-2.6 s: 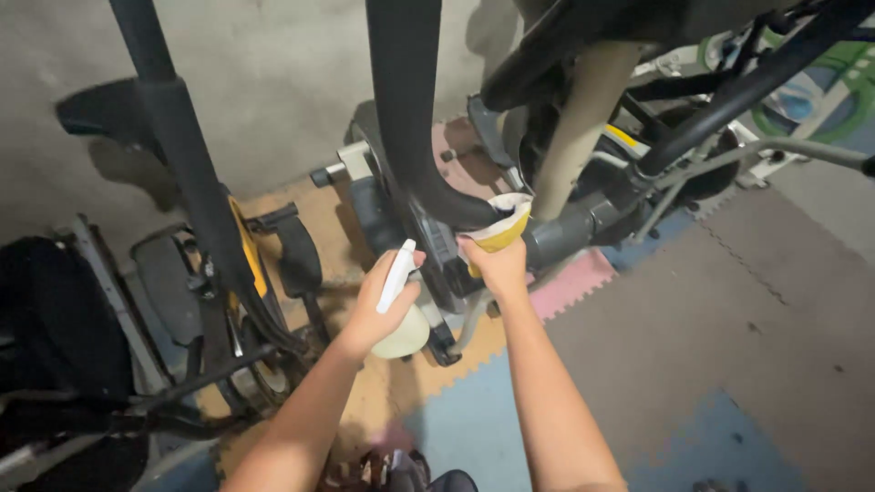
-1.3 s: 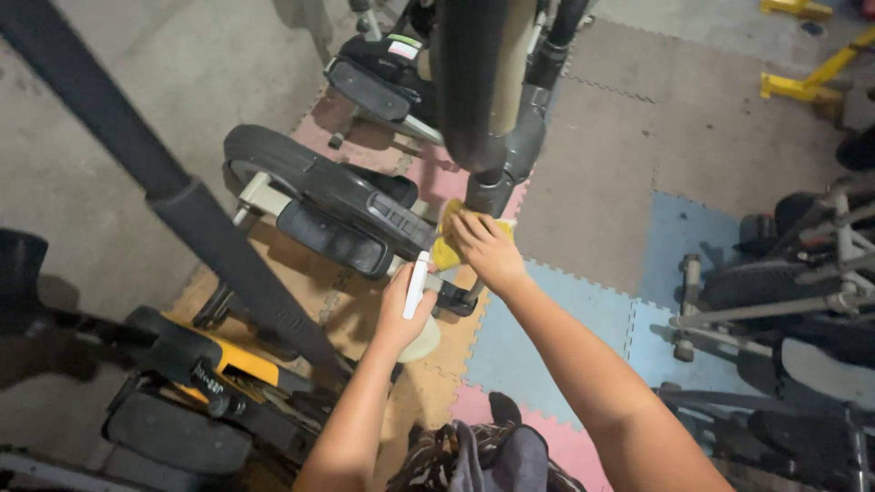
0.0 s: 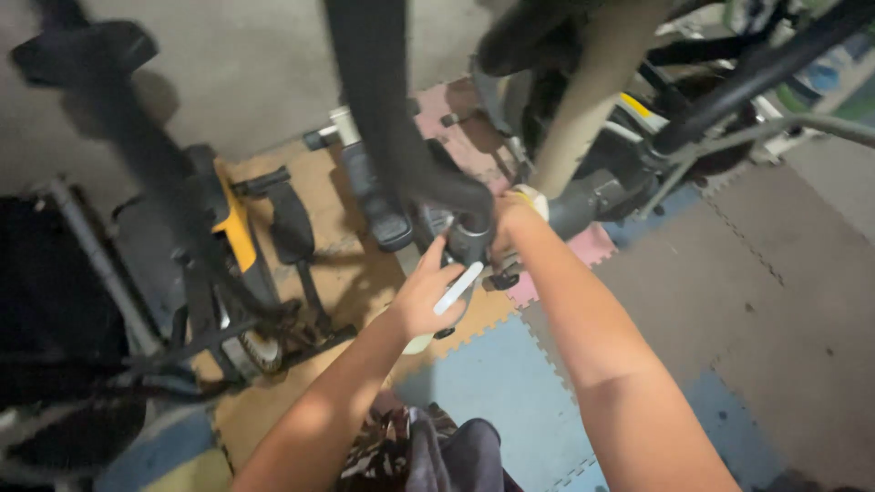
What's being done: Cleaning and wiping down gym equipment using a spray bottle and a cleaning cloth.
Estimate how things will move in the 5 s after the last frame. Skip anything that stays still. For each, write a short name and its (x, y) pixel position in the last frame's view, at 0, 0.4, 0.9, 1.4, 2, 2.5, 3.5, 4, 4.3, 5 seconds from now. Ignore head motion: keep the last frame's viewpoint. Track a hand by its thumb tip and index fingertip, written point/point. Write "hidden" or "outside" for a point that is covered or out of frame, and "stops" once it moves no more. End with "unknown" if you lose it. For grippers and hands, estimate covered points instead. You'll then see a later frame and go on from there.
spray bottle with white trigger head: (440, 307) (448, 311) (394, 302) (408, 277) (437, 274) (446, 257) (403, 258) (399, 275) (409, 275) (399, 322)
yellow, white and blue cleaning cloth: (530, 204) (544, 233) (513, 295) (510, 202) (532, 211) (510, 262) (505, 260) (504, 271) (477, 289) (453, 321)
left hand: (458, 297)/(467, 274) (468, 305)/(477, 288) (416, 298)/(436, 280) (429, 272)/(456, 249) (458, 270)/(487, 249) (461, 252)/(490, 236) (425, 247)/(448, 237) (422, 277)/(444, 271) (430, 277)/(449, 268) (418, 327)/(429, 321)
right hand: (502, 266)/(484, 225) (506, 260)/(508, 220) (513, 285)/(523, 272) (481, 218)/(505, 179) (484, 235)/(501, 216) (479, 271)/(505, 249) (475, 293)/(495, 280) (483, 282)/(481, 270) (467, 306)/(471, 282) (500, 328)/(459, 300)

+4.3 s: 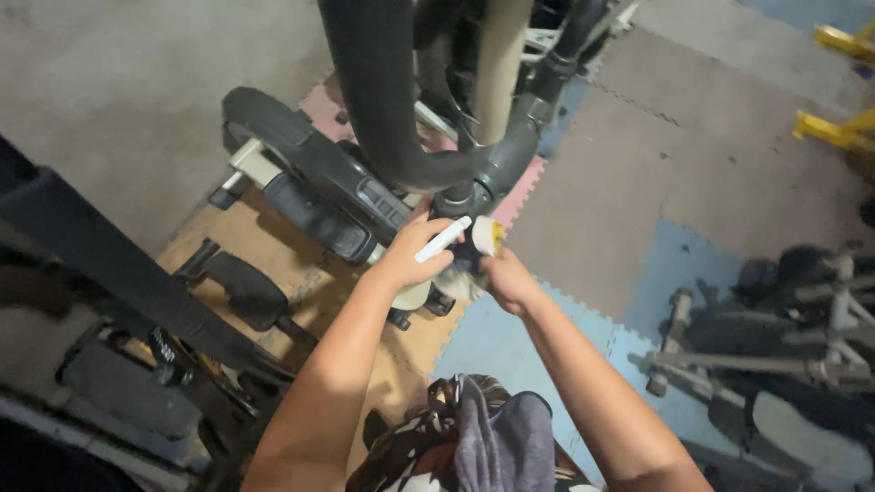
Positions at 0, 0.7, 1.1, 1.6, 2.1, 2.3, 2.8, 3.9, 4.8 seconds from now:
spray bottle with white trigger head: (427, 265) (432, 317) (453, 320) (524, 341) (545, 298) (545, 301) (537, 304) (526, 289) (529, 285)
yellow, white and blue cleaning cloth: (479, 249) (483, 284) (510, 289) (545, 295) (504, 171) (538, 156) (486, 153) (493, 219) (489, 223)
left hand: (447, 256)/(459, 238) (453, 311)/(457, 300) (481, 316)/(483, 309) (545, 322)/(544, 306) (562, 278)/(544, 260) (559, 282)/(538, 264) (548, 283)/(526, 267) (535, 266)/(514, 255) (535, 264)/(514, 253)
right hand: (480, 268)/(468, 246) (528, 264)/(475, 264) (553, 264)/(500, 265) (553, 292)/(534, 289) (541, 181)/(506, 185) (529, 167)/(511, 165) (497, 138)/(478, 138) (496, 216)/(491, 213) (494, 232)/(487, 228)

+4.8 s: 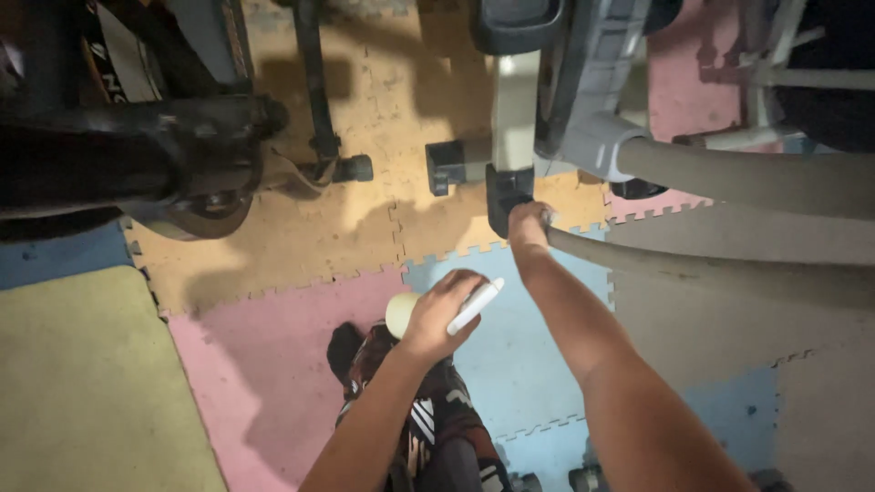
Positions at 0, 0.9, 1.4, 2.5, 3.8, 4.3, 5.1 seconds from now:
spray bottle with white trigger head: (440, 312) (482, 389) outside (495, 395) outside (485, 449) (515, 408)
yellow, white and blue cleaning cloth: (541, 219) (581, 317) (627, 383) (653, 386) (649, 448) (723, 491) (496, 391)
left hand: (475, 315)/(485, 281) (520, 411)/(551, 376) outside (510, 415)/(569, 441) outside (510, 463)/(569, 485) (541, 441)/(572, 395)
right hand: (530, 228)/(534, 217) (605, 353)/(596, 313) (574, 393)/(586, 363) (540, 388)/(634, 359) (585, 483)/(654, 463) (628, 461)/outside (512, 417)/(534, 390)

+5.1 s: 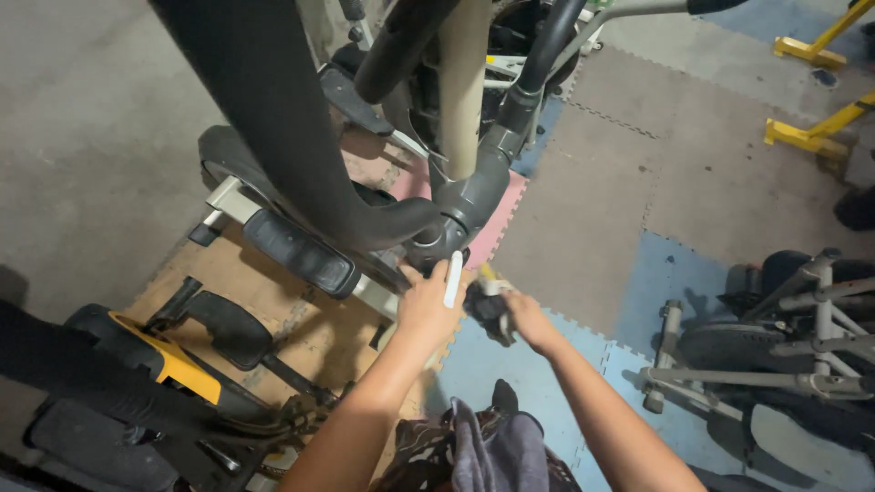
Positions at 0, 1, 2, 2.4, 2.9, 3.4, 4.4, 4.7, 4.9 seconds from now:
spray bottle with white trigger head: (448, 294) (483, 263) (479, 279) (484, 283) (484, 272) (483, 273) (470, 272) (472, 283) (475, 285)
yellow, white and blue cleaning cloth: (489, 303) (474, 163) (501, 181) (487, 181) (504, 182) (509, 190) (455, 166) (446, 180) (448, 171)
left hand: (461, 283)/(447, 265) (490, 246)/(444, 206) (493, 256)/(455, 206) (499, 261)/(456, 210) (497, 260)/(455, 200) (495, 259)/(456, 201) (476, 260)/(442, 205) (478, 274)/(449, 215) (480, 276)/(453, 217)
right hand: (502, 295)/(494, 280) (448, 173)/(445, 171) (500, 195)/(504, 181) (474, 197)/(497, 179) (494, 165)/(470, 179) (501, 169)/(477, 182) (453, 181)/(457, 159) (436, 184)/(456, 186) (440, 187)/(452, 186)

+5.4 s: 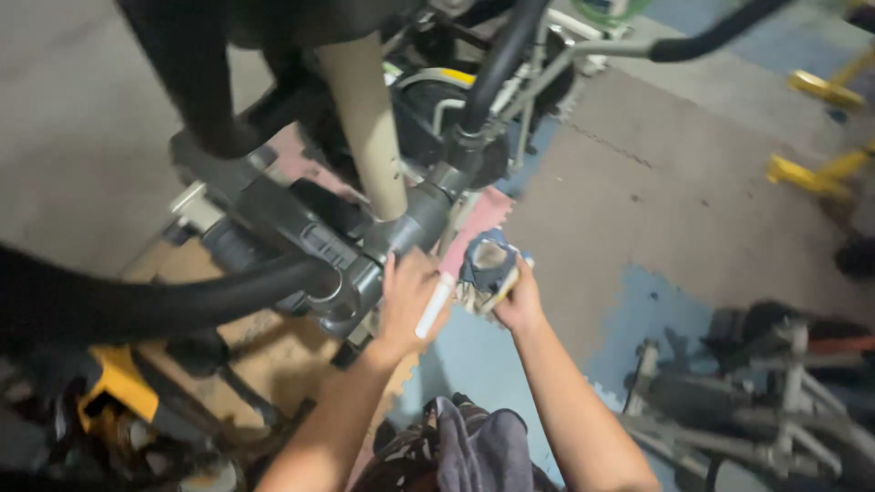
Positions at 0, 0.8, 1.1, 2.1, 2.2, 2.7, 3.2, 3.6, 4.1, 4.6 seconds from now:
spray bottle with white trigger head: (432, 314) (479, 319) (486, 285) (501, 257) (493, 255) (472, 270) (468, 281) (462, 276) (465, 275) (565, 348)
yellow, white and blue cleaning cloth: (489, 268) (505, 277) (497, 251) (480, 241) (479, 231) (546, 124) (506, 126) (553, 2) (497, 219) (603, 287)
left hand: (445, 300)/(444, 275) (491, 317)/(489, 300) (500, 280)/(495, 248) (512, 231)/(501, 202) (504, 228)/(495, 201) (486, 239)/(473, 221) (484, 248)/(462, 233) (474, 241)/(461, 225) (479, 245)/(473, 220) (598, 338)/(594, 323)
right hand: (514, 254)/(491, 248) (525, 264)/(503, 262) (512, 223)/(500, 224) (474, 207)/(455, 206) (472, 217)/(458, 215) (547, 113)/(531, 111) (477, 170)/(477, 120) (505, 48)/(508, 13) (507, 230)/(492, 211) (628, 284)/(610, 262)

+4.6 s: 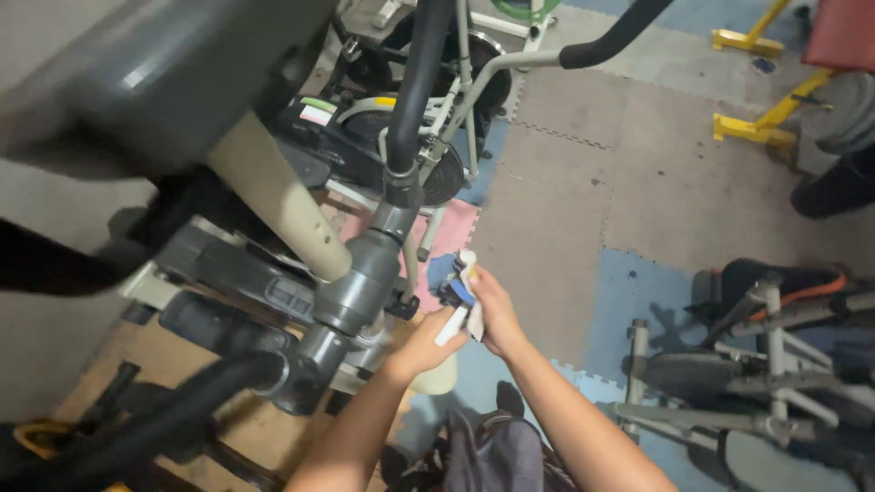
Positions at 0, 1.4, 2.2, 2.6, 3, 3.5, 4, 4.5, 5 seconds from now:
spray bottle with white trigger head: (440, 353) (401, 405) (471, 308) (442, 326) (421, 333) (404, 339) (397, 342) (396, 350) (386, 356)
yellow, white and blue cleaning cloth: (461, 287) (392, 338) (439, 276) (322, 301) (312, 290) (308, 299) (340, 312) (362, 316) (369, 306)
left hand: (466, 336)/(464, 322) (407, 385)/(389, 362) (459, 291)/(448, 297) (437, 312)/(416, 319) (417, 317)/(395, 324) (396, 324)/(378, 331) (390, 327)/(370, 336) (395, 335)/(370, 344) (380, 337)/(360, 344)
right hand: (477, 279)/(465, 262) (409, 327)/(396, 330) (427, 263)/(417, 283) (355, 297)/(324, 323) (328, 306)/(306, 321) (329, 313)/(325, 315) (355, 315)/(351, 321) (373, 329)/(365, 329) (378, 319)/(375, 316)

